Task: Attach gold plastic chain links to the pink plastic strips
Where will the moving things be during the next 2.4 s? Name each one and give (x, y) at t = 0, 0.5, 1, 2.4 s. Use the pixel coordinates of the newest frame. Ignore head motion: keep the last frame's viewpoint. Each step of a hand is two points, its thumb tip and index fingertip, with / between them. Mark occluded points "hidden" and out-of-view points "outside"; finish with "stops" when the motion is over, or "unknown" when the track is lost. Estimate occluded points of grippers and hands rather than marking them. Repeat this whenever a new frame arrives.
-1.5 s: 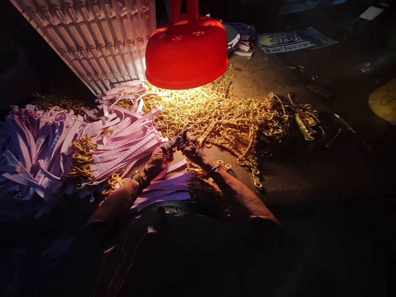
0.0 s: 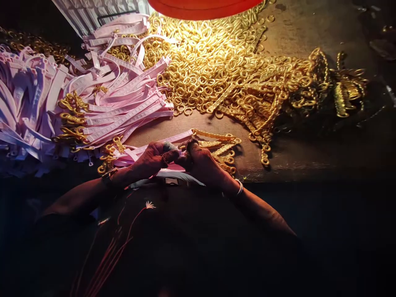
pink plastic strip: (139, 154) (145, 155) (162, 149) hidden
gold plastic chain link: (184, 148) (185, 146) (202, 160) hidden
right hand: (176, 155)/(184, 156) (175, 159)/(182, 161) (193, 143)/(194, 144) (218, 85)/(217, 75)

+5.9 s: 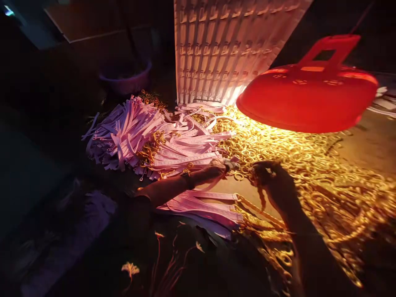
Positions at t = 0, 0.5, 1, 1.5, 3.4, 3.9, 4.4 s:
pink plastic strip: (228, 165) (222, 180) (226, 180) (218, 187) (203, 199) (195, 197) (195, 197)
gold plastic chain link: (261, 191) (251, 179) (249, 178) (246, 174) (259, 225) hidden hidden
left hand: (226, 167)/(226, 168) (237, 174)/(229, 176) (245, 176)/(229, 177) (250, 176)/(237, 180) unknown
right hand: (250, 165)/(254, 167) (251, 168)/(241, 171) (248, 168)/(246, 177) (246, 164)/(243, 166) (228, 222)/(237, 220) (304, 185)/(299, 180) (321, 172)/(316, 172)

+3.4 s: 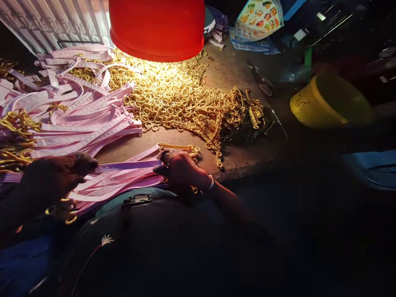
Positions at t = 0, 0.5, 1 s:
right hand: (153, 170)/(162, 164) (192, 112)/(190, 110) (196, 98)/(195, 100)

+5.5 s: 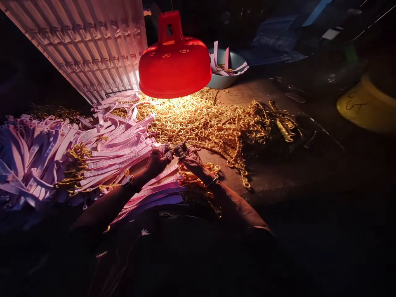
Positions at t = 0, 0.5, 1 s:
pink plastic strip: (166, 153) (159, 164) (163, 146)
gold plastic chain link: (180, 157) (174, 146) (194, 151)
left hand: (177, 154)/(169, 160) (171, 146)/(168, 149) (167, 135)/(172, 141)
right hand: (173, 148)/(179, 153) (169, 143)/(175, 146) (180, 129)/(185, 133)

